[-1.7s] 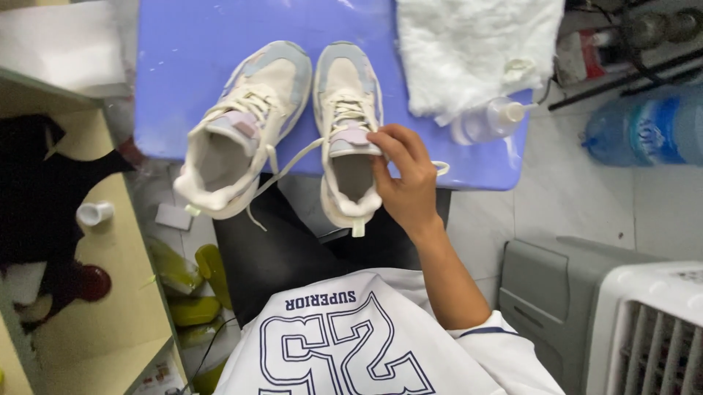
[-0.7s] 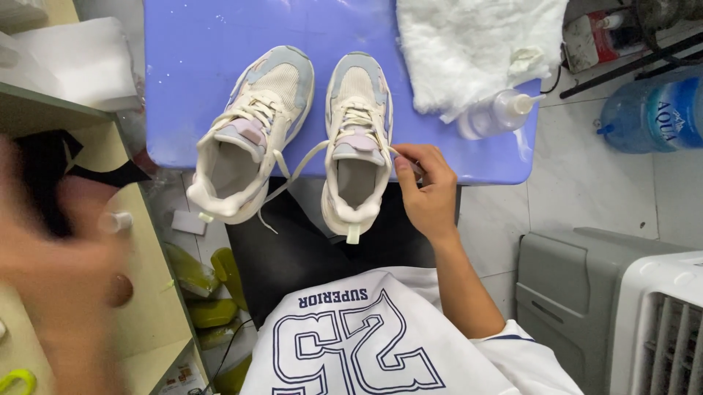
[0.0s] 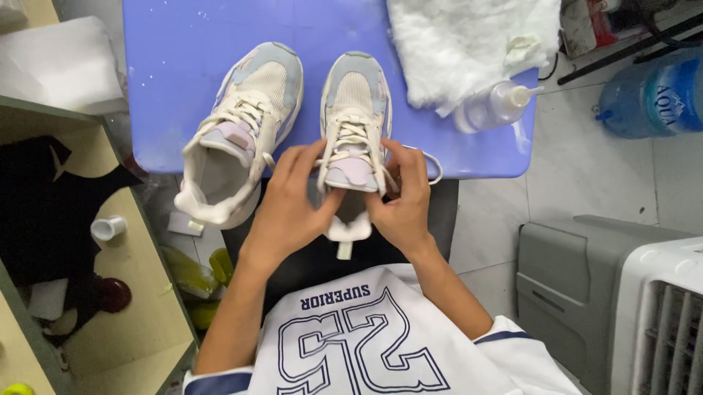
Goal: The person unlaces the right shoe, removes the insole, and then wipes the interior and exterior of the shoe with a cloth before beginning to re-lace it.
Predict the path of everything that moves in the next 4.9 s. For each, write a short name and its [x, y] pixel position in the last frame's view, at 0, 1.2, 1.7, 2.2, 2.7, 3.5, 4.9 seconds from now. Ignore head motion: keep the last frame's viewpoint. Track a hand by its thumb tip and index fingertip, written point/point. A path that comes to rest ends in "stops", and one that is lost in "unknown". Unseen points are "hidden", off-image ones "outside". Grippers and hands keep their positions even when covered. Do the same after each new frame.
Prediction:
left hand: [342, 188]/[327, 140] [333, 147]/[333, 144] [320, 146]/[326, 147] [313, 148]/[313, 150] [337, 192]/[311, 122] [328, 158]/[321, 128] [139, 224]/[141, 219]
right hand: [373, 170]/[383, 138] [372, 136]/[366, 129] [362, 132]/[368, 138] [364, 170]/[354, 162] [377, 165]/[378, 139] [376, 149]/[353, 142] unknown

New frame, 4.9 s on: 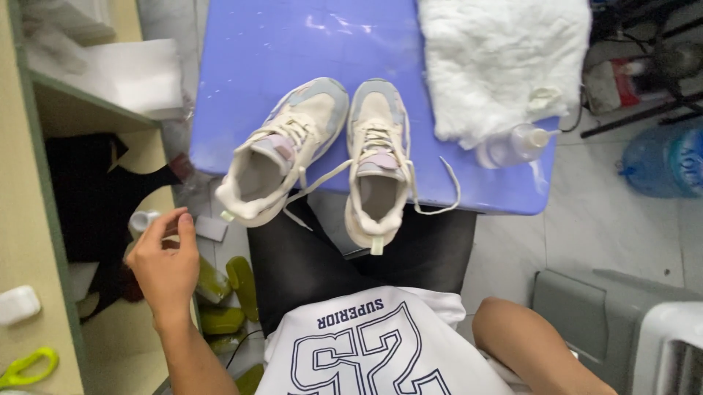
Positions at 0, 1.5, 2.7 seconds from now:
left hand: [185, 216]/[186, 212] [363, 188]/[359, 174] [360, 206]/[353, 174]

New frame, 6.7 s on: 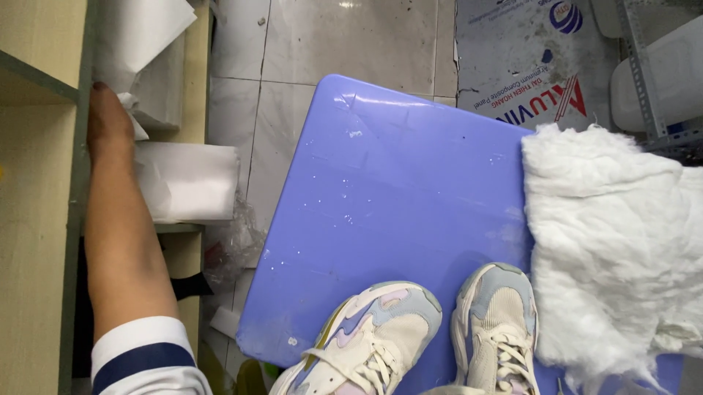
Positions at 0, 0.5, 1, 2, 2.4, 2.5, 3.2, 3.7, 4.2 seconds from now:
cream and pastel sneaker: [497, 340] [497, 340] [497, 340] [497, 340] [497, 340] [497, 340] [496, 337] [484, 325] [475, 309]
white paper sheet: [123, 108] [139, 125] [160, 187] outside outside outside outside outside outside
left hand: [111, 114]/[111, 101] [126, 120]/[109, 106] [198, 191]/[192, 187] outside outside outside outside outside outside

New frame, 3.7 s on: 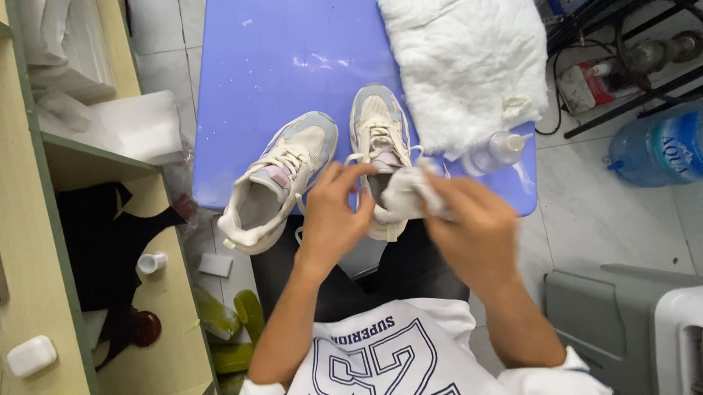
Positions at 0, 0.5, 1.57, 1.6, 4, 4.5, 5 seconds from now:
cream and pastel sneaker: [380, 151] [382, 153] [380, 136] [380, 136] [378, 146] stops
white paper sheet: [413, 194] [398, 180] hidden hidden hidden hidden hidden
white paper sheet: hidden hidden hidden hidden [49, 49] [88, 79] [166, 53]
left hand: [369, 195]/[378, 168] [378, 160]/[384, 154] [379, 160]/[386, 155] [379, 160]/[385, 155] [58, 79]/[13, 49] [122, 104]/[110, 104] [132, 65]/[141, 73]
right hand: [428, 195]/[425, 179] [405, 179]/[408, 165] [343, 225]/[372, 181] [342, 225]/[370, 180] unknown

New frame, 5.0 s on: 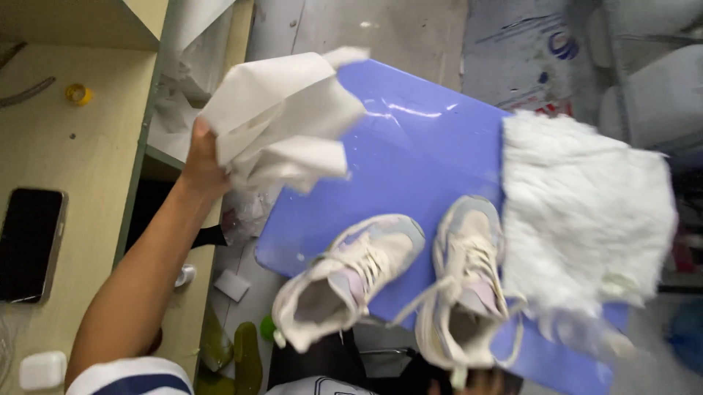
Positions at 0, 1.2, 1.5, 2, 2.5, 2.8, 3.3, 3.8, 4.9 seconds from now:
cream and pastel sneaker: [346, 280] [346, 280] [346, 280] [351, 286] [359, 284] [358, 277] [362, 274] [369, 287] [352, 284]
white paper sheet: [283, 121] outside outside outside [350, 380] hidden hidden hidden hidden
left hand: [249, 126]/[253, 133] outside outside [353, 381]/[321, 343] [375, 386]/[327, 346] [367, 383]/[327, 334] [363, 379]/[331, 334] [342, 394]/[330, 334] [347, 319]/[320, 302]
right hand: [424, 383]/[429, 352] outside outside outside outside/[340, 361] [302, 394]/[346, 337] outside/[337, 360] [337, 372]/[341, 351] [372, 291]/[382, 257]

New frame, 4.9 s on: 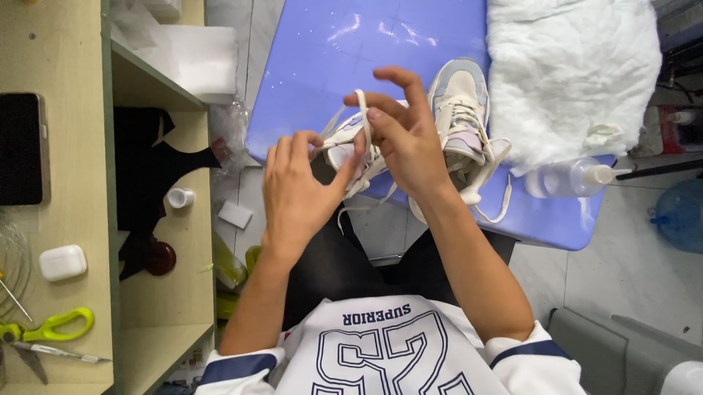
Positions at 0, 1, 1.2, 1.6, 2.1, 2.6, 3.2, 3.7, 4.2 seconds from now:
cream and pastel sneaker: [351, 151] [348, 165] [356, 153] [373, 143] [375, 160] [374, 160] [381, 159] [387, 157] [388, 158]
left hand: [348, 156]/[321, 144] [329, 146]/[327, 135] [349, 160]/[331, 117] [327, 181]/[318, 158] [330, 210]/[327, 174] [339, 217]/[337, 183] [343, 216]/[347, 184] [353, 198]/[352, 189] [340, 197]/[342, 187]

